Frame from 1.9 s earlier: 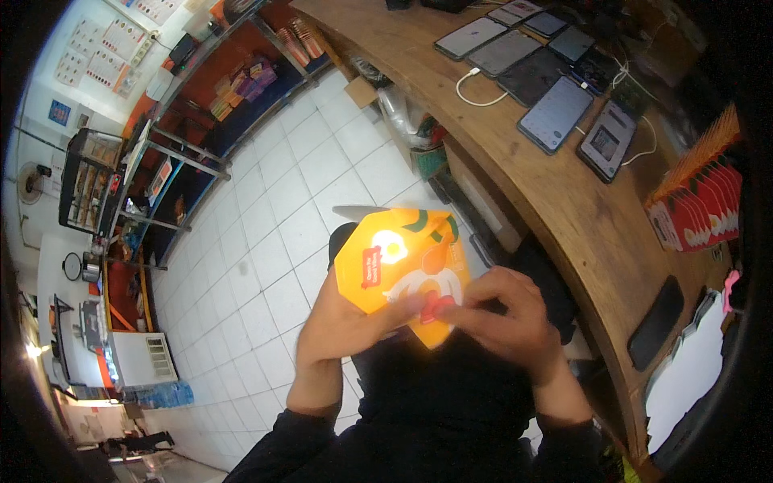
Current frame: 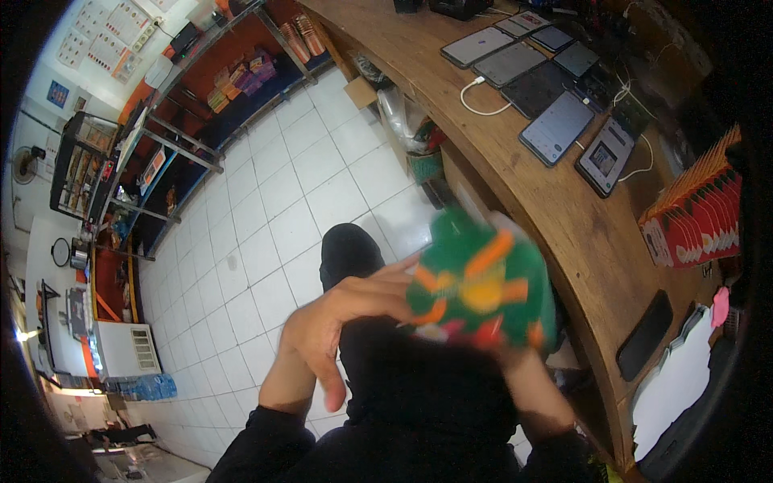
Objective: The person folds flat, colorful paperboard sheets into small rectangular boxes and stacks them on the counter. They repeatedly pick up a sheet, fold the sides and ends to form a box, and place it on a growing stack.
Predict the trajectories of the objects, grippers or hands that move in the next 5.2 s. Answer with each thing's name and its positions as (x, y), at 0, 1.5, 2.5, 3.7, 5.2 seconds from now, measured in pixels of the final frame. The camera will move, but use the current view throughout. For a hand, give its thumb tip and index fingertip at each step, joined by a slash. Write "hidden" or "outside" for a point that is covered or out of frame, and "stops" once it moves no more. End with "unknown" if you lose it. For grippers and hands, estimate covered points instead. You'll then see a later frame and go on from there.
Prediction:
colorful folded paperboard box: (481, 287) (402, 250) (471, 256) hidden hidden
left hand: (371, 407)/(433, 322) (416, 283)/(402, 242) (496, 345)/(492, 288) unknown
right hand: (462, 312)/(456, 289) (430, 279)/(455, 285) (472, 313)/(537, 199) unknown

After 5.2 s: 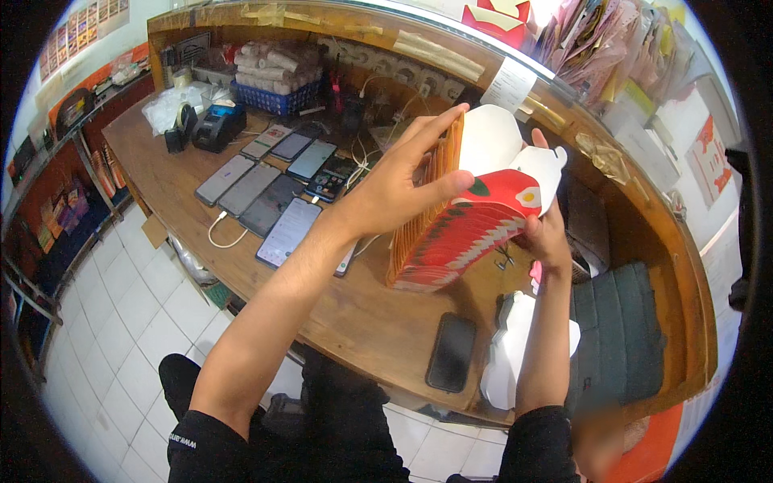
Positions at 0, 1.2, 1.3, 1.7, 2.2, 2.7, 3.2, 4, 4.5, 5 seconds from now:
colorful folded paperboard box: (505, 173) (497, 155) stops
left hand: (474, 188)/(460, 107) (432, 260)/(412, 202) (432, 260)/(412, 202) (431, 262)/(411, 203) (432, 261)/(411, 200) (430, 260)/(411, 201) (431, 262)/(411, 201) (432, 263)/(410, 200) (426, 261)/(410, 209) (427, 261)/(410, 207)
right hand: (529, 223)/(531, 145) (494, 245)/(506, 212) (489, 251)/(499, 218) (485, 252)/(494, 219) (472, 266)/(477, 231) (468, 269)/(471, 236) (460, 273)/(464, 243) (453, 282)/(457, 254) (444, 293)/(444, 268) (442, 293)/(444, 272)

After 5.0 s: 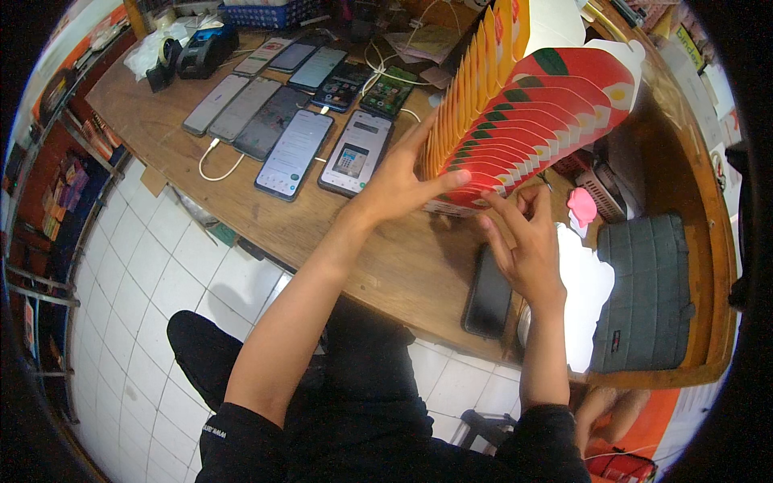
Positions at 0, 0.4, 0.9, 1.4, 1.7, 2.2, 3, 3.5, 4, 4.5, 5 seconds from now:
bunch of flat paperboard sheets: hidden (575, 286) (573, 296) (635, 326) (461, 447) (375, 462) (380, 440) (381, 437) (378, 438) (379, 431) (361, 382)
left hand: (468, 180)/(444, 114) (465, 181)/(427, 105) (414, 241)/(382, 176) (504, 356)/(511, 270) outside/(481, 432) outside/(362, 469) outside/(360, 454) outside/(350, 456) outside/(350, 457) outside/(345, 451) (170, 419)/(165, 342)
right hand: (486, 221)/(490, 196) (517, 309)/(533, 258) (540, 350)/(546, 330) (688, 384)/(683, 370) (582, 318)/(562, 315) (380, 331)/(360, 327) (375, 329)/(355, 335) (379, 325)/(353, 332) (380, 332)/(351, 339) (373, 333)/(352, 334) (557, 363)/(548, 347)

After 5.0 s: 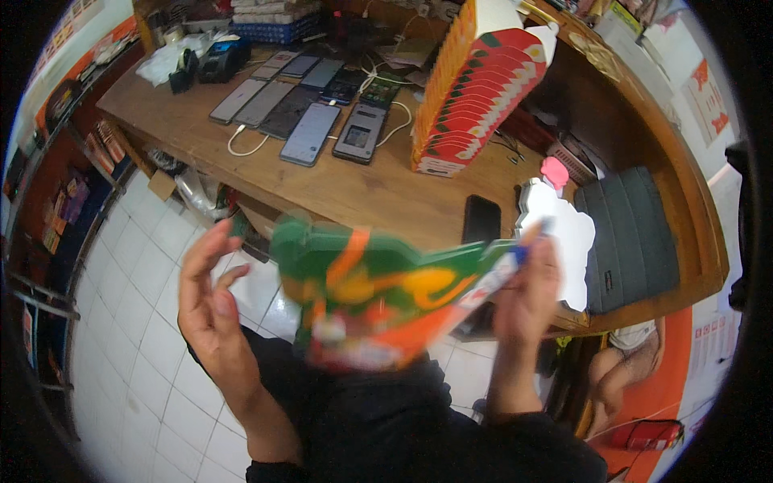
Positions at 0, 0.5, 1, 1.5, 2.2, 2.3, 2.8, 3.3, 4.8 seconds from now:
bunch of flat paperboard sheets: (380, 296) (416, 247) (411, 248) (395, 249) (414, 249) (416, 247) (408, 247) (414, 247) (415, 249)
white-backed paperboard sheet: (563, 242) (563, 242) (556, 238) (505, 236) (425, 245) (427, 242) hidden hidden hidden
white-backed paperboard sheet: hidden hidden hidden (568, 234) (555, 241) (558, 237) (415, 245) (422, 244) hidden
white-backed paperboard sheet: hidden hidden hidden hidden hidden hidden (568, 237) (559, 239) (431, 246)
left hand: (212, 284)/(216, 232) (352, 281)/(341, 248) (282, 255)/(296, 239) (358, 286)/(337, 245) (353, 281)/(353, 267) (354, 279)/(354, 264) (358, 282)/(341, 246) (361, 282)/(359, 263) (358, 274)/(349, 248)
right hand: (543, 248)/(533, 239) (374, 332)/(369, 307) (526, 295)/(535, 268) (500, 312)/(502, 294) (537, 293)/(538, 280) (556, 278)/(558, 270) (469, 303)/(474, 273) (547, 289)/(548, 280) (536, 283)/(539, 269)

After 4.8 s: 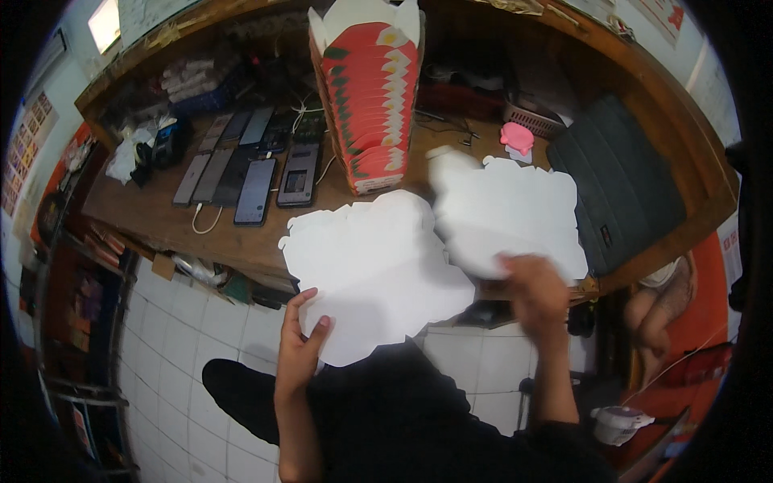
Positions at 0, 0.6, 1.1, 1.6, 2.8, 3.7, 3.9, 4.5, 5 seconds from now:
bunch of flat paperboard sheets: (372, 275) (379, 278) (379, 278) (369, 273) (541, 186) (523, 199) stops
white-backed paperboard sheet: (489, 217) (378, 279) (378, 279) hidden hidden hidden hidden hidden hidden
colorful white-backed paperboard sheet: hidden (532, 217) (532, 215) (391, 290) (551, 181) (613, 170) (545, 281) (230, 290) (249, 328)
left hand: (325, 314)/(314, 291) (331, 321)/(286, 287) (334, 326)/(308, 289) (325, 338)/(308, 294) (508, 194)/(488, 174) (496, 198)/(466, 151) (453, 309)/(407, 203) (268, 339)/(262, 335) (241, 342)/(214, 316)
right hand: (507, 276)/(505, 262) (517, 277)/(517, 258) (527, 258)/(529, 249) (402, 383)/(384, 361) (538, 255)/(534, 233) (670, 215)/(676, 205) (634, 227)/(637, 204) (289, 334)/(270, 315) (276, 305)/(275, 299)

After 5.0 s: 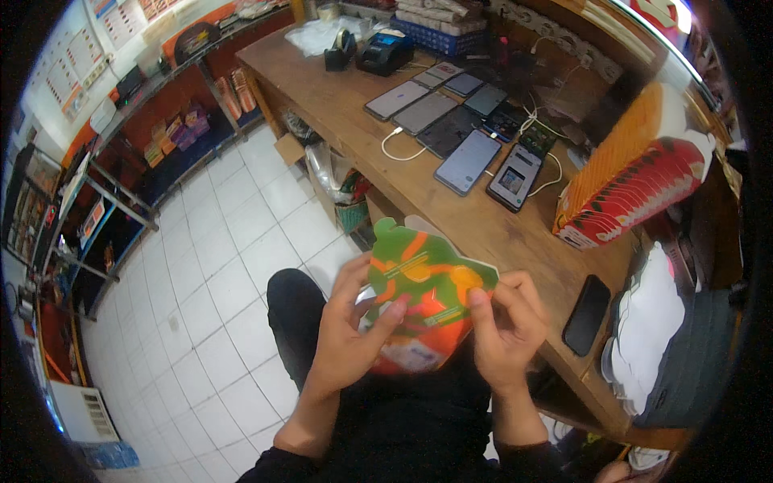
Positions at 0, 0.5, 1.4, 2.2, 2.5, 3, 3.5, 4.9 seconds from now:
colorful white-backed paperboard sheet: (425, 296) (414, 335) (389, 338) (323, 315) (340, 342) (362, 349) (386, 350) (358, 305)
left hand: (404, 303)/(385, 256) (410, 319)/(429, 309) (327, 365)/(374, 324) (341, 324)/(304, 301) (349, 336)/(340, 310) (363, 339)/(361, 319) (387, 369)/(388, 330) (369, 317)/(361, 290)
right hand: (473, 294)/(479, 289) (469, 316)/(452, 305) (446, 284)/(442, 291) (365, 325)/(367, 310) (382, 315)/(377, 299) (408, 344)/(386, 323) (397, 337)/(397, 303) (390, 344)/(387, 331)

